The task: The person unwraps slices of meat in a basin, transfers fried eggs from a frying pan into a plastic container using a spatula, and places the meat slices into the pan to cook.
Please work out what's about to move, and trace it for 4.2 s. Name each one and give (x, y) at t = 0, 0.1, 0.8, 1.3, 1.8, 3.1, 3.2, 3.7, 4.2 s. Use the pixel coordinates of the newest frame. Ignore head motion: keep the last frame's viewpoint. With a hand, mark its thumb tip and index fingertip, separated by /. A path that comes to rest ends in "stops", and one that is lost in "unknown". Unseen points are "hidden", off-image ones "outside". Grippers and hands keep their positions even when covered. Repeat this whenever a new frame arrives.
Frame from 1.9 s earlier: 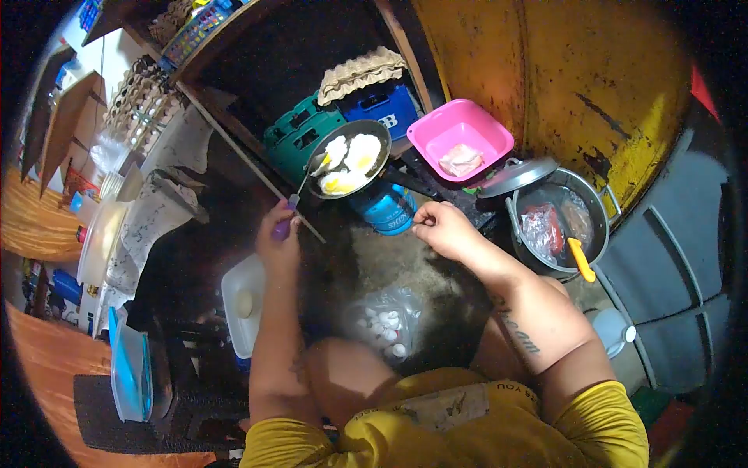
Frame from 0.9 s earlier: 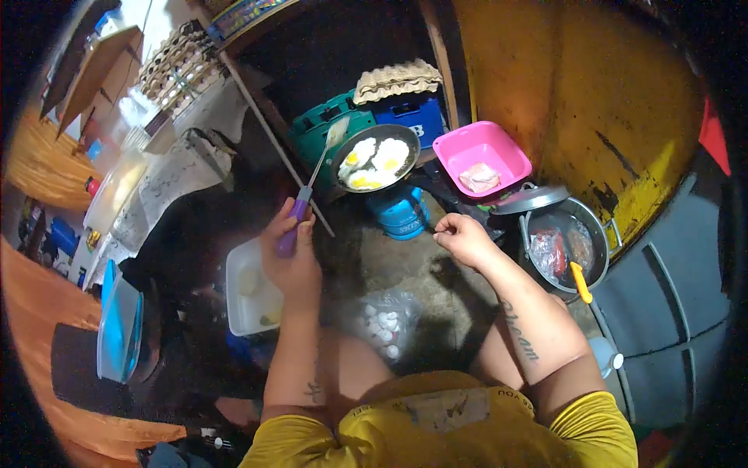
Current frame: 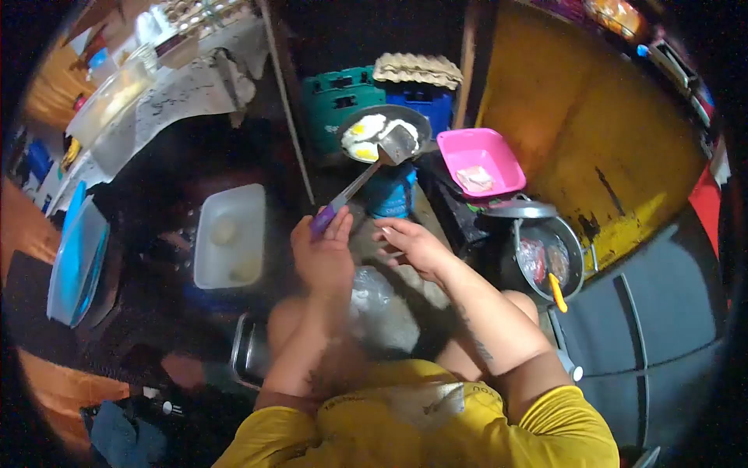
metal spatula with purple handle: (356, 185) (370, 192) (393, 204) (210, 262) (190, 264) (212, 268) (214, 261) stops
small dish with green pattern: (244, 271) (244, 271) (244, 271) (244, 271) (244, 271) (244, 271) (244, 271) (248, 264) (251, 257)
left hand: (301, 226)/(309, 218) (310, 232)/(321, 224) (383, 280)/(368, 263) (223, 308)/(210, 300) (206, 299)/(195, 293) (223, 302)/(202, 296) (213, 299)/(194, 295) (247, 249)/(250, 245) (244, 237)/(249, 234)
right hand: (384, 231)/(376, 227) (384, 223)/(375, 218) (383, 224)/(381, 221) (404, 233)/(405, 228) (407, 245)/(409, 241) (411, 261)/(411, 257) stops

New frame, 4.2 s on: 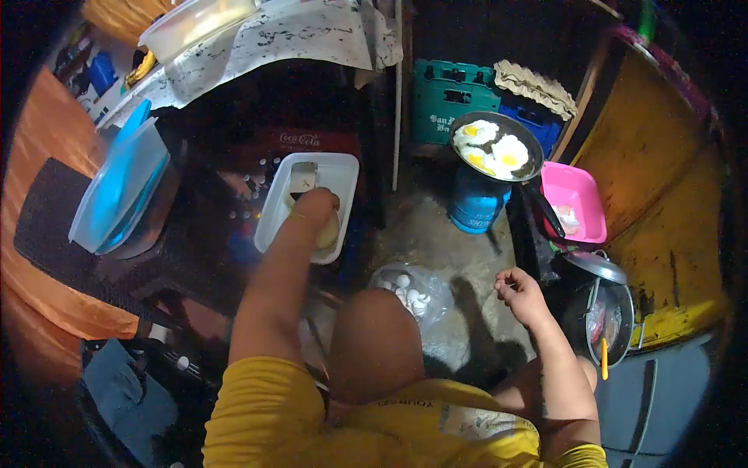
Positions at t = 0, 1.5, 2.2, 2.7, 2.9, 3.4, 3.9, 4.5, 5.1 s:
small dish with green pattern: (326, 232) (265, 89) outside outside outside hidden hidden hidden hidden
cream plastic bowl: hidden outside outside (432, 108) (441, 138) (462, 191) (483, 218) (504, 239) (414, 247)
left hand: (327, 209)/(333, 207) (225, 103)/(223, 109) (251, 4)/(249, 5) outside outside outside outside outside (403, 286)/(416, 209)
right hand: (497, 286)/(499, 282) outside outside (464, 133)/(467, 119) (471, 166)/(475, 151) (487, 226)/(494, 211) (507, 252)/(514, 238) (525, 270)/(533, 256) (427, 273)/(424, 263)

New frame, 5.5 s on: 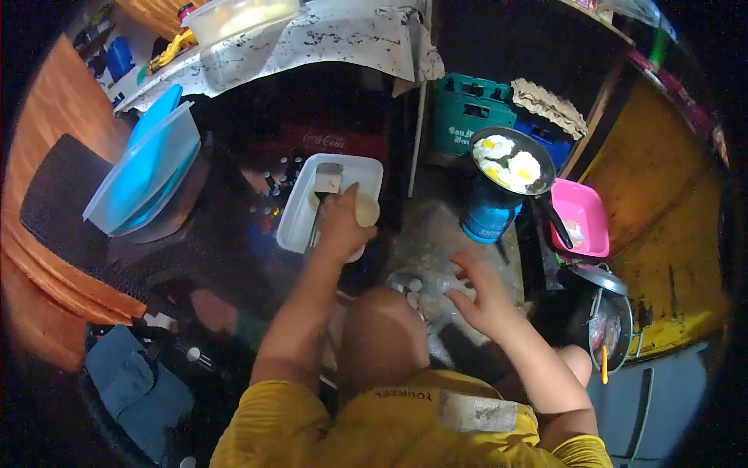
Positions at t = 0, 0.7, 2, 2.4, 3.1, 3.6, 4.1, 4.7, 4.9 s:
cream plastic bowl: (362, 209) (318, 174) (361, 195) (357, 218) stops
left hand: (373, 232)/(355, 185) (336, 183)/(308, 152) (418, 224)/(409, 198) (437, 271)/(432, 249) (513, 345)/(514, 324) (452, 301)/(447, 284) (453, 288)/(448, 275) (467, 298)/(466, 284) (467, 302)/(467, 287)
right hand: (452, 292)/(455, 256) (513, 320)/(520, 296) (486, 348)/(486, 322) (501, 357)/(496, 336) (502, 390)/(499, 368) (481, 384)/(481, 358) (514, 353)/(515, 338) (599, 444)/(608, 439) (586, 452)/(592, 451)

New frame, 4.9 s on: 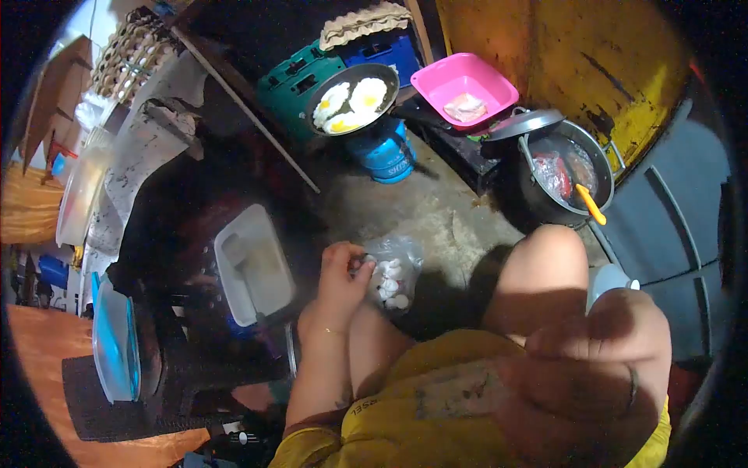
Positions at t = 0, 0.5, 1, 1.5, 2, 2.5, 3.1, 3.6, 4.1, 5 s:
pink plastic basin: (464, 90) (464, 90) (464, 90) (464, 90) (464, 90) (464, 90) (464, 90) (464, 90) (467, 91) (415, 67)
plastic-wrapped meat slices: (465, 108) (465, 108) (465, 108) (465, 108) (465, 108) (465, 108) (465, 108) (465, 108) (465, 108) (440, 86)
left hand: (371, 265)/(359, 252) (377, 274)/(367, 253) (386, 273)/(378, 245) (363, 293)/(355, 269) (376, 290)/(367, 267) (377, 293)/(369, 269) (380, 290)/(371, 267) (371, 265)/(376, 255) (389, 267)/(386, 251) (350, 260)/(340, 245)
right hand: (513, 424)/(510, 429) (420, 302)/(411, 289) (363, 257)/(347, 245) (401, 255)/(390, 239) (434, 256)/(420, 235) (436, 261)/(422, 238) (436, 254)/(424, 231) (454, 48)/(449, 50) (475, 127)/(474, 130) (482, 107)/(475, 104)

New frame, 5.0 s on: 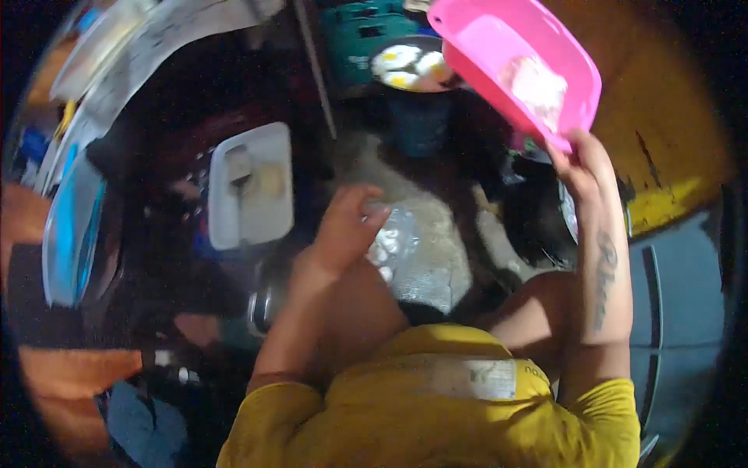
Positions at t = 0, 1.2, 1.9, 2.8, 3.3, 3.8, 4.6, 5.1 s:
metal spatula with purple handle: (240, 216) (240, 216) (199, 221) (325, 104) (523, 79) (532, 109) (504, 121) (516, 126)
cream plastic bowl: (270, 179) (270, 179) (252, 113) (448, 28) (558, 40) (545, 64) (530, 91) (546, 98)
white rectangular plastic container: (251, 187) (245, 190) (218, 175) (405, 65) (567, 57) (552, 90) (538, 105) (560, 118)
pink plastic basin: (517, 64) (416, 153) (432, 154) (621, 138) (658, 175) (655, 177) stops
plastic-wrapped meat slices: (534, 91) (448, 192) (459, 193) (620, 179) (653, 209) (649, 209) stops
left hand: (386, 214)/(378, 195) (225, 241)/(223, 240) (184, 258)/(186, 254) (301, 144)/(296, 142) (516, 80)/(523, 90) (528, 115)/(516, 110) (503, 125)/(496, 125) (520, 135)/(521, 147)
right hand: (563, 128)/(555, 122) (505, 226)/(496, 204) (497, 225)/(488, 206) (633, 230)/(631, 208) (656, 258)/(658, 246) (651, 259)/(655, 244) stops

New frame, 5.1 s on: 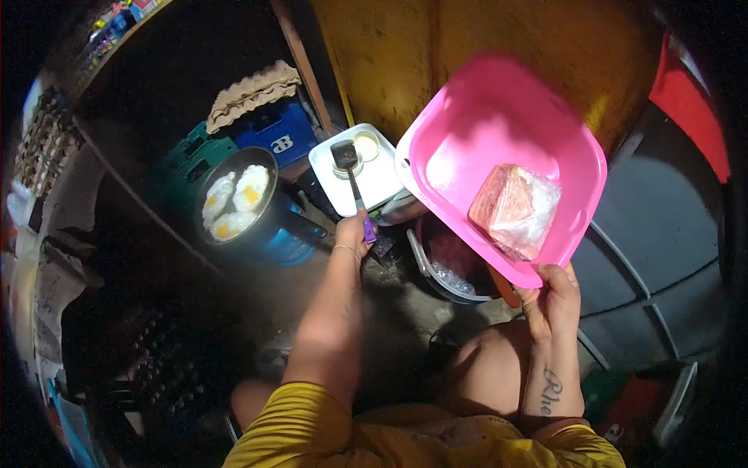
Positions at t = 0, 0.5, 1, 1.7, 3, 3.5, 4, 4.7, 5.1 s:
metal spatula with purple handle: (356, 193) (371, 202) (391, 239) outside outside outside hidden hidden hidden
pink plastic basin: (501, 170) (506, 178) (519, 197) hidden hidden hidden hidden hidden hidden
plastic-wrapped meat slices: (514, 211) (515, 214) (515, 216) (289, 449) (191, 424) (190, 430) (190, 423) (179, 410) (184, 413)
left hand: (361, 203)/(368, 214) (376, 228)/(379, 242) (405, 295)/(390, 291) outside outside outside (183, 437)/(174, 430) (161, 405)/(165, 408) (163, 408)/(161, 404)
right hand: (543, 265)/(542, 241) (546, 265)/(544, 246) (546, 268)/(543, 252) (355, 454)/(324, 433) (208, 423)/(212, 413) (204, 424)/(196, 416) (164, 411)/(163, 404) (153, 395)/(159, 391) (158, 398)/(160, 396)

